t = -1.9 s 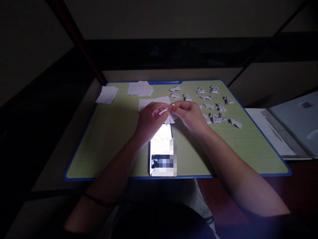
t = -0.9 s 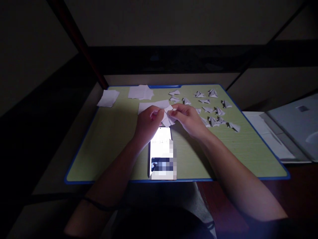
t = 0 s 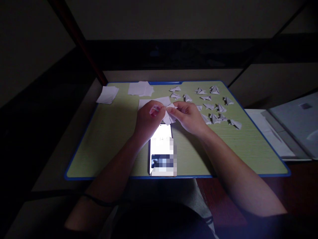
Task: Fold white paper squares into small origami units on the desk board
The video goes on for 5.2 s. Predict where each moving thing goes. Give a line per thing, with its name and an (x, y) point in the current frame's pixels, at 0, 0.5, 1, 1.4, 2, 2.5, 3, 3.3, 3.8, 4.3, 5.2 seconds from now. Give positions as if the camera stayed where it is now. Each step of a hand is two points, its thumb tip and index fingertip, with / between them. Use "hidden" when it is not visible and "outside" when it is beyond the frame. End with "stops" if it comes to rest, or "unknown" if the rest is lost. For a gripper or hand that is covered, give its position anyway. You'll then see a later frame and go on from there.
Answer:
right hand: (163, 109)/(169, 116) (165, 109)/(167, 114) (164, 109)/(168, 116) (164, 110)/(170, 115) (163, 111)/(169, 116) (171, 107)/(174, 113) (172, 107)/(174, 112) (168, 109)/(171, 112) stops

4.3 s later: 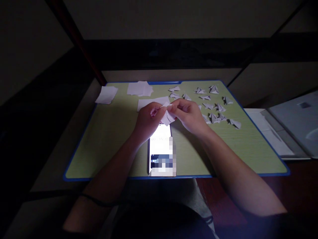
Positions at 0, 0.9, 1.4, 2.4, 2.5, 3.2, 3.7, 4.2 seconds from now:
partly folded white paper square: (166, 114) (166, 114) (164, 114) (166, 114) (167, 115) (162, 108) (161, 106) (161, 104)
left hand: (164, 109)/(163, 114) (164, 111)/(162, 115) (161, 108)/(160, 112) (163, 110)/(161, 114) (163, 111)/(162, 113) (157, 105)/(156, 108) stops
right hand: (165, 109)/(171, 113) (165, 107)/(170, 110) (164, 107)/(167, 113) (164, 108)/(169, 112) (165, 107)/(170, 113) (162, 111)/(166, 114) (164, 111)/(169, 112) (165, 111)/(168, 106)

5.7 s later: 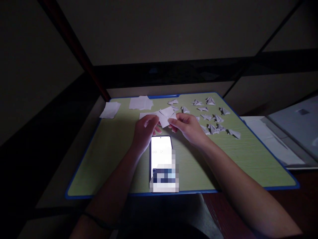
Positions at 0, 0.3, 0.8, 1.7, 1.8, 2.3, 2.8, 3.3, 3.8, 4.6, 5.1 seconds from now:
partly folded white paper square: (165, 117) (166, 117) (169, 126) (170, 127) (170, 127) (169, 128) (169, 128) stops
left hand: (159, 117)/(160, 122) (162, 121)/(160, 126) (164, 126)/(161, 129) (164, 124)/(165, 126) (165, 123)/(164, 124) (162, 124)/(162, 125) (162, 124)/(163, 125) (164, 124)/(164, 126) (164, 124)/(165, 126) (165, 125)/(165, 128) (165, 126)/(164, 128)
right hand: (166, 120)/(171, 126) (166, 121)/(171, 127) (169, 120)/(169, 120) (167, 124)/(170, 125) (166, 124)/(170, 126) (166, 126)/(170, 127) (166, 126)/(168, 127) (165, 127)/(170, 127) (166, 125)/(171, 124) stops

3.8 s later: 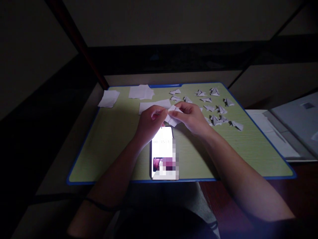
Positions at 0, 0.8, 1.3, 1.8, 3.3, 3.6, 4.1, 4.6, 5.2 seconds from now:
partly folded white paper square: (172, 116) (173, 117) (173, 118) (173, 119) (173, 116) (173, 113) (174, 110) (171, 107) (172, 106)
right hand: (168, 114)/(172, 114) (168, 111)/(173, 114) (168, 112)/(173, 114) (168, 112)/(172, 115) (170, 108)/(174, 111) (170, 109)/(173, 112) (169, 112)/(174, 117) (176, 103)/(178, 108) (177, 102)/(179, 107)

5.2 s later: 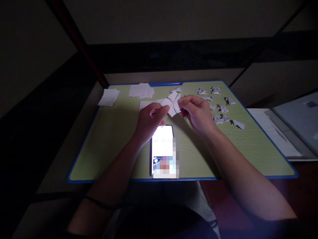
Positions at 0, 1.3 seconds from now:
right hand: (178, 101)/(179, 106) (172, 105)/(176, 111)

